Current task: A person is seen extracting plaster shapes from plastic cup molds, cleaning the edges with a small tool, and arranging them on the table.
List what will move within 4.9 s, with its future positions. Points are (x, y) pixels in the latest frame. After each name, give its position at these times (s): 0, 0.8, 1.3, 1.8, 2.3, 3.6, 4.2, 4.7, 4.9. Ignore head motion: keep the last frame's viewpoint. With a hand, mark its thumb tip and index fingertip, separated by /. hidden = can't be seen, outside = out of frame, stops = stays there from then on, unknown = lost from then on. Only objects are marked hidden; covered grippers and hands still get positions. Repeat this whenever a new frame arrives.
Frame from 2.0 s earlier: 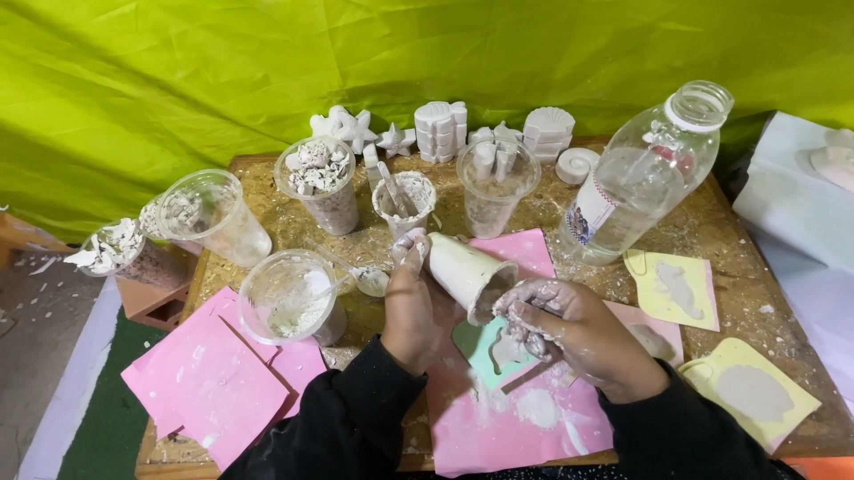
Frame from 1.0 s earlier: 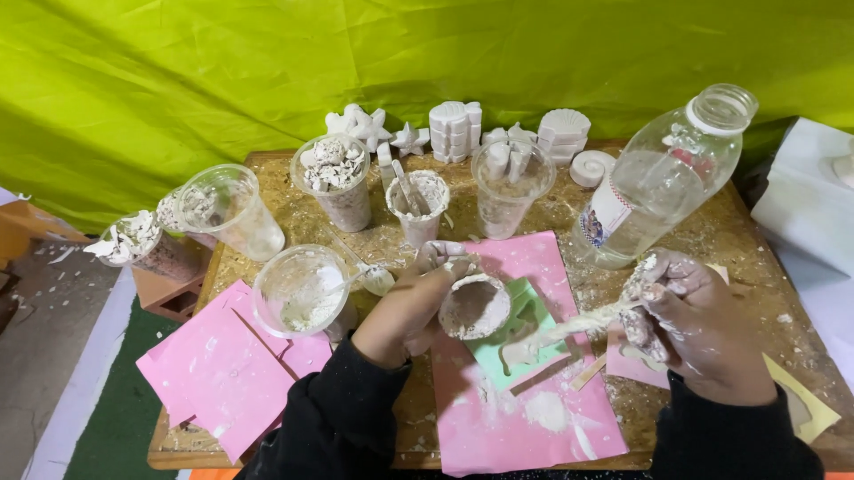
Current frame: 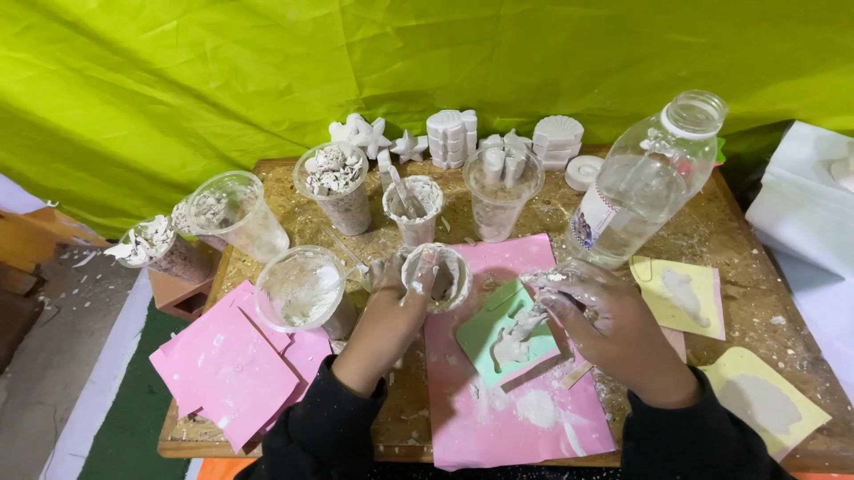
plaster-coated stick: (532, 317) (537, 292) hidden hidden hidden hidden hidden hidden hidden
plaster-coated stick: (402, 192) (402, 192) (402, 192) (407, 191) (574, 223) (582, 334) (578, 332) (575, 319) (593, 343)
left hand: (433, 265)/(395, 249) (519, 330)/(515, 291) (520, 330)/(519, 313) (513, 329)/(511, 315) (495, 317)/(500, 302) (491, 312)/(500, 292) (489, 315)/(495, 293) (476, 316)/(466, 294) (481, 314)/(467, 287)
right hand: (548, 299)/(538, 293) (549, 316)/(562, 298) (426, 191)/(420, 157) (395, 181)/(406, 178) (648, 218)/(655, 201) (626, 344)/(633, 333) (631, 346)/(641, 343) (639, 346)/(654, 326) (681, 358)/(708, 335)

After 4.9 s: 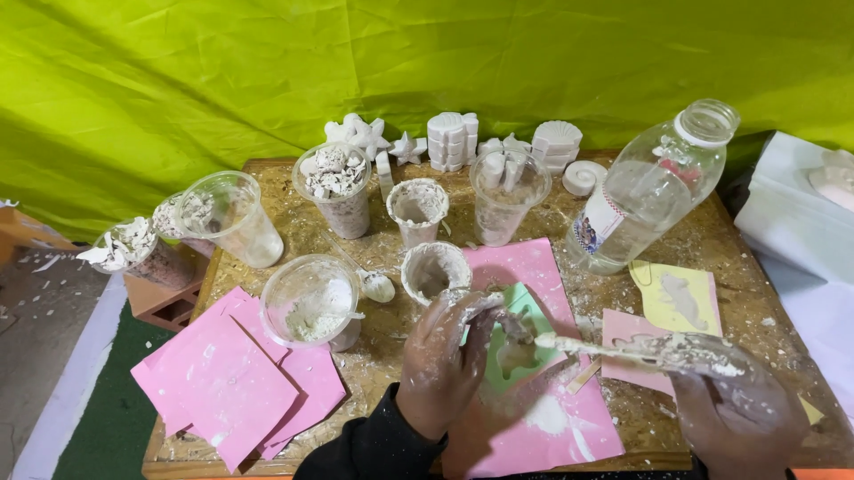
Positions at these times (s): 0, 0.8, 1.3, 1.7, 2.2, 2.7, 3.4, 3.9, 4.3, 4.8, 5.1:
small plaster-coated mixing cup: (436, 277) (436, 277) (436, 277) (436, 277) (436, 277) (436, 277) (436, 277) (436, 277) (440, 280) (481, 303) (493, 322)
plaster-coated stick: (594, 349) (595, 325) (569, 350) (575, 333) (584, 354) (571, 267) (545, 294) (569, 316) (552, 330) (598, 321) (526, 325)
left hand: (489, 323)/(477, 296) (492, 330)/(471, 308) (492, 326)/(467, 307) (501, 339)/(480, 318) (501, 340)/(491, 302) (521, 349)/(521, 338) (528, 345)/(520, 330) (478, 314)/(502, 303) (477, 310)/(385, 270) (487, 339)/(460, 259) (505, 335)/(479, 281)
right hand: (682, 363)/(706, 340) (661, 353)/(681, 343) (625, 399)/(626, 378) (612, 354)/(636, 360) (632, 379)/(623, 376) (635, 284)/(661, 313) (559, 349)/(542, 297) (597, 326)/(617, 323) (586, 326)/(615, 307) (662, 340)/(732, 331) (541, 340)/(542, 358)

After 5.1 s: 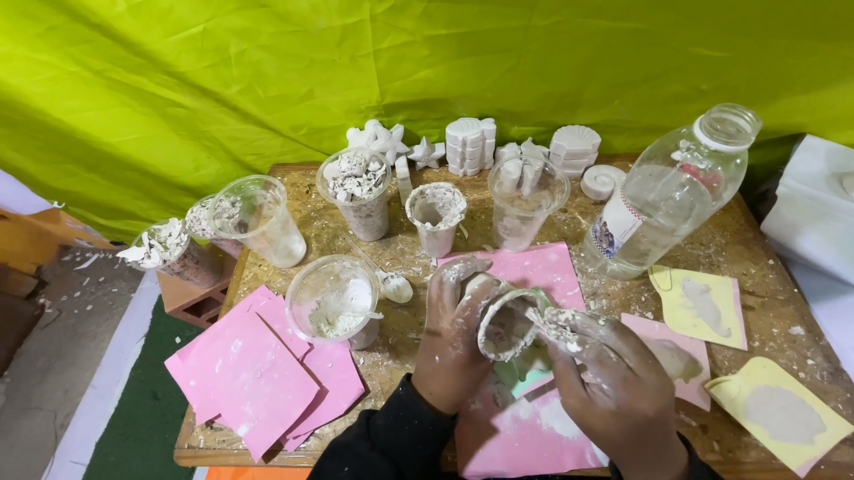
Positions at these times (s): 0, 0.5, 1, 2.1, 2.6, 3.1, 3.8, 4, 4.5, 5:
small plaster-coated mixing cup: (507, 321) (510, 318) (516, 334) (497, 325) (505, 335) (487, 296) (442, 285) stops
plaster-coated stick: (540, 324) (551, 329) hidden (545, 346) (537, 342) (529, 338) (558, 317) (555, 319) (585, 296) hidden
left hand: (519, 335)/(494, 281) (471, 329)/(513, 298) (449, 323)/(516, 302) (483, 303)/(472, 277) (474, 300)/(482, 280) (445, 280)/(457, 258) (476, 340)/(404, 283) (475, 361)/(420, 322) (572, 310)/(562, 303) (557, 293)/(551, 298)
right hand: (555, 340)/(556, 357) (555, 344)/(551, 346) (519, 371)/(537, 317) (569, 364)/(571, 367) (528, 385)/(536, 346) (591, 363)/(590, 375) (600, 351)/(619, 332) (599, 354)/(630, 327) (601, 311)/(608, 302) (577, 349)/(598, 334)

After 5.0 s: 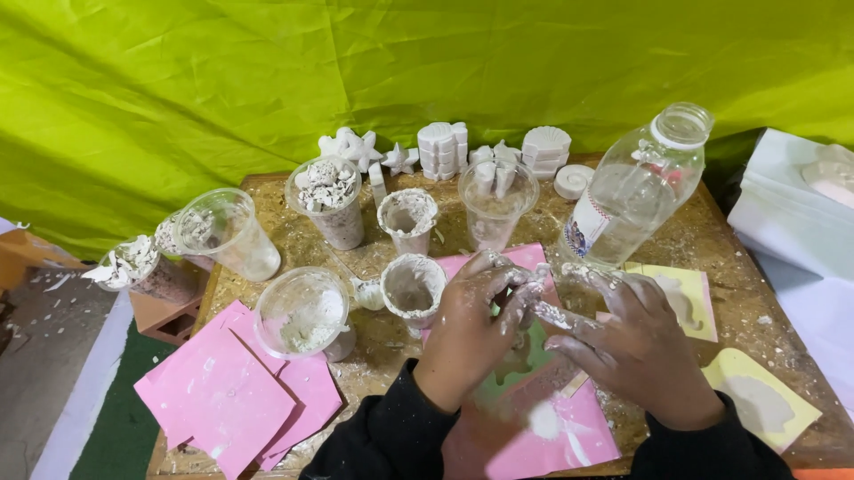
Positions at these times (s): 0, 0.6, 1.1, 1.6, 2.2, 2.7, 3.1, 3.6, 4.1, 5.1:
left hand: (528, 291)/(524, 297) (519, 294)/(525, 279) (487, 293)/(479, 278) (438, 298)/(430, 284) (463, 387)/(464, 384) (475, 355)/(477, 307) (471, 345)/(468, 331) (466, 357)/(464, 350) (469, 355)/(459, 318) (456, 364)/(463, 335)
right hand: (555, 346)/(574, 330) (552, 361)/(558, 345) (540, 363)/(514, 356) (552, 361)/(547, 345) (550, 399)/(547, 349) (558, 396)/(553, 356) (563, 404)/(558, 386) (589, 366)/(591, 358) (572, 344)/(614, 319) (561, 354)/(580, 347)

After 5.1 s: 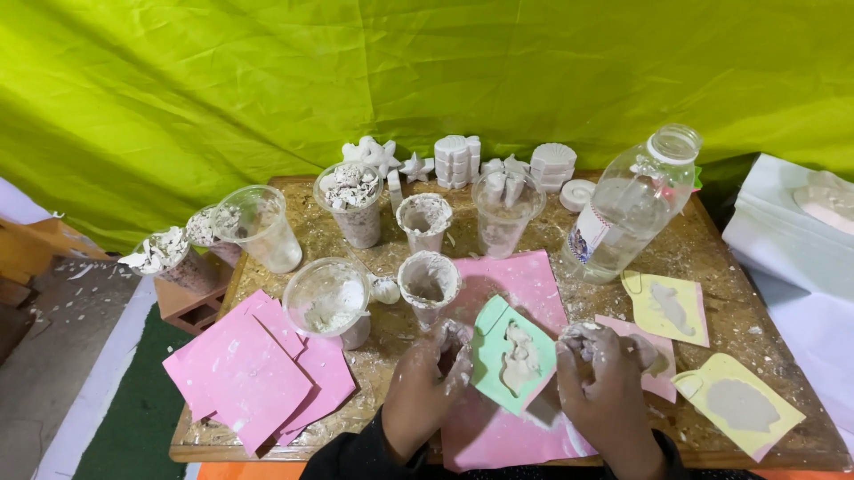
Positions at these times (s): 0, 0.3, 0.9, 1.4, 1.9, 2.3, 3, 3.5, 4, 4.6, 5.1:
left hand: (465, 355)/(472, 330) (469, 364)/(474, 341) (473, 362)/(462, 335) (474, 361)/(459, 321) (473, 371)/(469, 352) (477, 372)/(467, 355) (472, 369)/(470, 352) (480, 370)/(474, 349) (477, 370)/(473, 341) (476, 371)/(472, 347) (473, 366)/(438, 308)
right hand: (562, 353)/(580, 348) (559, 354)/(576, 343) (558, 354)/(575, 341) (556, 346)/(573, 342) (547, 382)/(523, 367) (559, 379)/(532, 370) (562, 384)/(544, 369) (564, 386)/(544, 355) (569, 391)/(552, 379) (580, 378)/(578, 356) (571, 371)/(585, 354)

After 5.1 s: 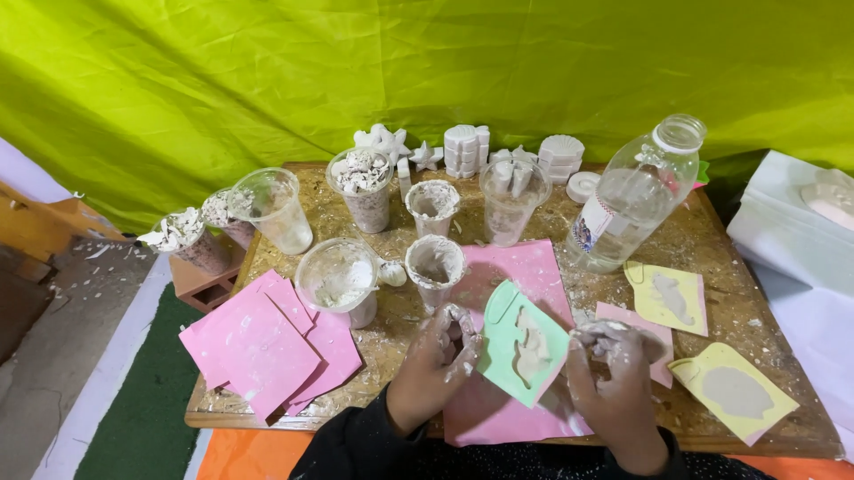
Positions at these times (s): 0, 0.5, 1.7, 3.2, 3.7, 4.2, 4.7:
green silicone mold: (523, 344) (519, 339) (520, 345) (516, 346) (517, 348) (505, 351) (500, 359)
left hand: (476, 344)/(444, 290) (474, 345)/(468, 328) (478, 346)/(479, 326) (474, 350)/(468, 329) (477, 351)/(471, 336) (472, 334)/(466, 335) (465, 339)/(458, 330)
right hand: (571, 353)/(586, 339) (567, 347)/(590, 337) (568, 350)/(590, 339) (559, 348)/(575, 345) (558, 350)/(575, 343) (544, 369)/(553, 365) (532, 365)/(555, 344)

